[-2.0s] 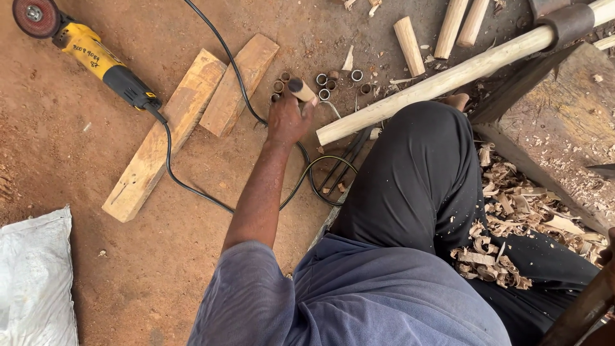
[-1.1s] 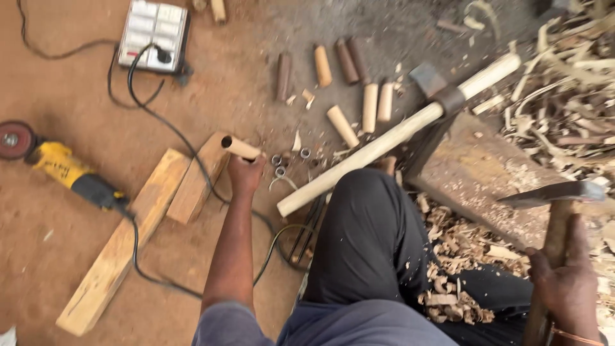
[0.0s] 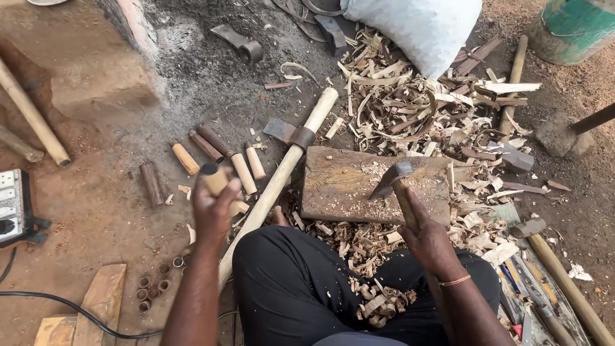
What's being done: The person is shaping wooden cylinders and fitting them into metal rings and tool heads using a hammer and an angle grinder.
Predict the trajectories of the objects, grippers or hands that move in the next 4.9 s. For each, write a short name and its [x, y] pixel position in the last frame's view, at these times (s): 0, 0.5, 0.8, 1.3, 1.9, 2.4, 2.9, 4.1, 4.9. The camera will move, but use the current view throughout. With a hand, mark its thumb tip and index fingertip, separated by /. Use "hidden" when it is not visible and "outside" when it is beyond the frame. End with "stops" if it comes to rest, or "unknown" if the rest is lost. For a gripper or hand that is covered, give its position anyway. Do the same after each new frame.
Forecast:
short pale wooden cylinder handle: [217, 181] [323, 179] [331, 190] [308, 179] [166, 254] [201, 253] [204, 258] [315, 209] [325, 194]
adze hammer with long wooden handle: [413, 226] [438, 224] [440, 229] [415, 218] [436, 231] [432, 227] [404, 247] [409, 247] [394, 255]
left hand: [233, 184]/[225, 173] [336, 181]/[329, 176] [343, 192]/[334, 187] [322, 181]/[313, 175] [178, 255]/[162, 245] [197, 265]/[200, 251] [218, 263]/[204, 247] [317, 219]/[316, 199] [337, 205]/[335, 188]
right hand: [399, 231]/[410, 188] [398, 239]/[400, 196] [394, 244]/[406, 199] [390, 239]/[390, 196] [433, 233]/[439, 241] [430, 231]/[438, 237] [399, 255]/[407, 211] [391, 253]/[401, 213] [391, 258]/[403, 213]

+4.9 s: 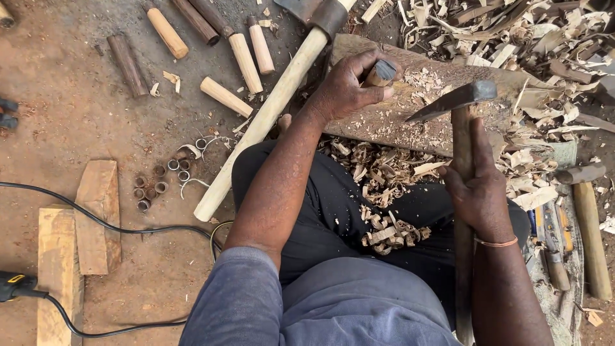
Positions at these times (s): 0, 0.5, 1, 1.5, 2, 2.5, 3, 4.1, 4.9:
short pale wooden cylinder handle: [380, 76] [381, 76] [355, 67] [316, 73] [367, 84] [381, 92] [240, 102] [332, 64] [324, 68]
adze hammer with long wooden handle: [463, 173] [468, 172] [467, 175] [482, 168] [497, 149] [484, 165] stops
small metal ring: [232, 135] [232, 135] [232, 135] [232, 135] [281, 132] [339, 128] [409, 124] [380, 104] [358, 101]
left hand: [393, 93]/[395, 70] [392, 94]/[394, 70] [366, 51]/[370, 33] [345, 50]/[330, 42] [369, 100]/[358, 80] [392, 115]/[384, 100] [241, 74]/[250, 50] [321, 19]/[338, 17] [322, 23]/[321, 24]
right hand: [441, 171]/[480, 120] [442, 168]/[483, 116] [442, 167]/[482, 116] [464, 159]/[510, 118] [445, 156]/[468, 121] [384, 118]/[393, 100] [407, 139]/[410, 121] [389, 107]/[384, 91] [366, 96]/[359, 84]

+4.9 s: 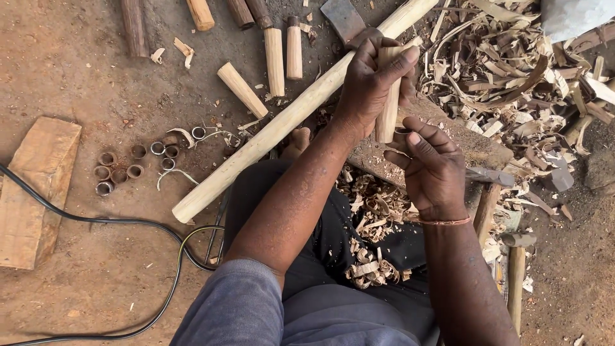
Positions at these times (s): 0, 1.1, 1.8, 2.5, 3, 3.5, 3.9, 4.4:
short pale wooden cylinder handle: [387, 94] [384, 97] [390, 101] [377, 103] [344, 117] [342, 109] [360, 110] [359, 116]
adze hammer with long wooden handle: [482, 221] [482, 221] [482, 221] [482, 221] [482, 221] [482, 221] [497, 248] [482, 227]
small metal ring: [402, 137] [401, 132] [443, 149] [563, 257] [533, 179] [525, 158] stops
left hand: [413, 54]/[400, 51] [405, 61]/[380, 54] [410, 66]/[394, 51] [396, 70]/[378, 60] [359, 85]/[343, 80] [351, 80]/[339, 70] [369, 79]/[361, 74] [374, 77]/[364, 80]
right hand: [413, 136]/[409, 122] [402, 134]/[406, 122] [441, 154]/[448, 150] [552, 253]/[574, 252] [521, 176]/[531, 164] [503, 219]/[519, 211] [467, 237]/[513, 209] [446, 237]/[497, 187]

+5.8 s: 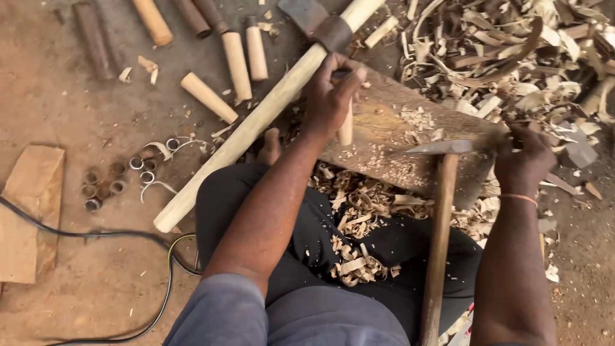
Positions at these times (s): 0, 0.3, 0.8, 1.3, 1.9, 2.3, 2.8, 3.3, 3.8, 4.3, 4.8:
short pale wooden cylinder handle: [344, 110] [348, 109] [344, 116] [347, 116] [347, 118] [338, 109] [330, 104] [323, 105] [321, 109] [320, 107] [314, 109]
adze hammer with long wooden handle: [440, 229] [440, 229] [440, 229] [440, 229] [440, 229] [440, 229] [427, 225] [335, 240] [195, 286] [149, 291] [154, 302]
small metal ring: [514, 142] [417, 151] [347, 145] [344, 146] [346, 146] [496, 135] [469, 135] stops
left hand: [363, 75]/[354, 73] [358, 57]/[351, 63] [367, 55]/[358, 65] [371, 56]/[361, 64] [365, 61]/[357, 68] [343, 56]/[335, 66] [340, 54]/[333, 60] [320, 56]/[318, 68] [322, 54]/[319, 66] [324, 59]/[319, 69] [322, 49]/[318, 66]
right hand: [500, 139]/[508, 127] [431, 155]/[438, 143] [377, 148]/[375, 134] [376, 146]/[373, 133] [376, 149]/[375, 136] [494, 140]/[504, 135] [432, 191]/[459, 165] [393, 211]/[410, 155] [377, 200]/[389, 142] [376, 200]/[391, 142] [363, 196]/[370, 138]

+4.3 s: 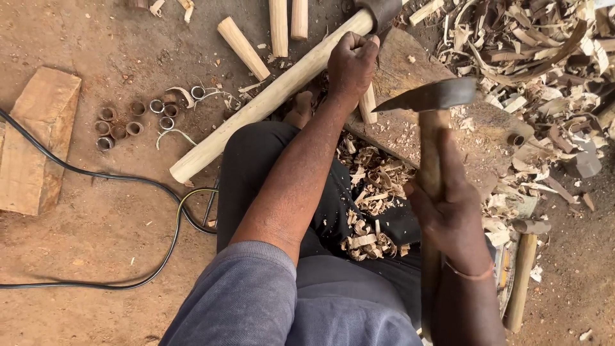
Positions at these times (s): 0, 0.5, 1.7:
short pale wooden cylinder handle: [365, 90] [362, 90] [390, 107]
adze hammer with long wooden handle: [433, 187] [419, 188] [487, 216]
left hand: [377, 42]/[368, 52] [382, 30]/[369, 48] [424, 14]/[414, 29]
right hand: [414, 191]/[453, 134] [401, 185]/[432, 126] [408, 204]/[436, 154]

